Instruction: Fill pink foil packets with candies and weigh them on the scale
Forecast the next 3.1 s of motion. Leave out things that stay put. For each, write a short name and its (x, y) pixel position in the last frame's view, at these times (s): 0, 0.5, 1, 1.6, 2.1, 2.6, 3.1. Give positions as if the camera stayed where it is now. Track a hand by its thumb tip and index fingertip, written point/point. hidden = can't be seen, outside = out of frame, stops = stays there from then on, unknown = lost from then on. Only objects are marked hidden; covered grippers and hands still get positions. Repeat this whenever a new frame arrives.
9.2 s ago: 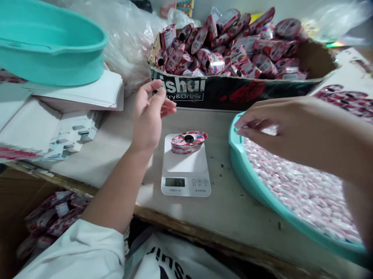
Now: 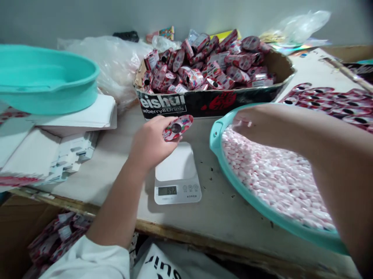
pink foil packet: (178, 128) (243, 120) (231, 114) (228, 111) (232, 115) (187, 126) (175, 149)
left hand: (179, 136)/(181, 121) (221, 124)/(242, 105) (219, 120)/(233, 99) (218, 118)/(234, 94) (221, 122)/(236, 97) (196, 140)/(189, 121) (174, 162)/(177, 143)
right hand: (238, 123)/(237, 122) (249, 119)/(253, 120) (240, 118)/(241, 127) (219, 110)/(217, 119) (240, 120)/(226, 118) (240, 102)/(239, 114) (229, 147)/(227, 136)

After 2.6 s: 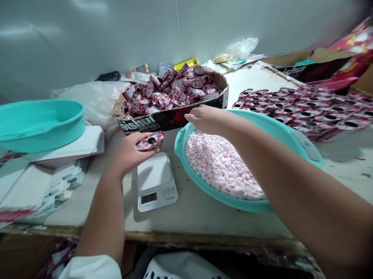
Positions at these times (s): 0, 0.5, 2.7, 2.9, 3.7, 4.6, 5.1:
pink foil packet: (151, 142) (149, 162) (124, 150) (121, 154) (127, 148) (147, 163) (147, 165)
left hand: (159, 151)/(155, 138) (148, 173)/(153, 156) (134, 156)/(132, 144) (134, 159)/(132, 146) (141, 153)/(136, 143) (153, 167)/(154, 159) (150, 171)/(153, 160)
right hand: (187, 118)/(193, 126) (191, 152)/(192, 144) (175, 208)/(171, 212) (178, 204)/(168, 209) (182, 209)/(169, 209) (170, 188)/(170, 196) (165, 174)/(166, 180)

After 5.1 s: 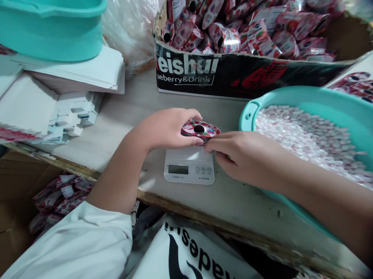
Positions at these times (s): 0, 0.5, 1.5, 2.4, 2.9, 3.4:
left hand: (198, 140)/(200, 126) (199, 140)/(198, 132) (198, 141)/(205, 127) (196, 139)/(202, 127) (198, 138)/(194, 131) (195, 137)/(193, 131)
right hand: (217, 151)/(210, 156) (217, 152)/(212, 157) (219, 160)/(216, 162) (219, 160)/(217, 163) unknown

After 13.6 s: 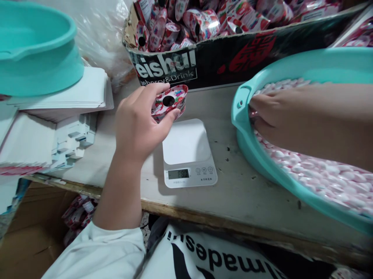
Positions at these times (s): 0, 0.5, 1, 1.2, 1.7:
left hand: (176, 115)/(173, 85) (175, 114)/(174, 87) (177, 114)/(170, 86) (178, 113)/(172, 87) (184, 114)/(179, 95)

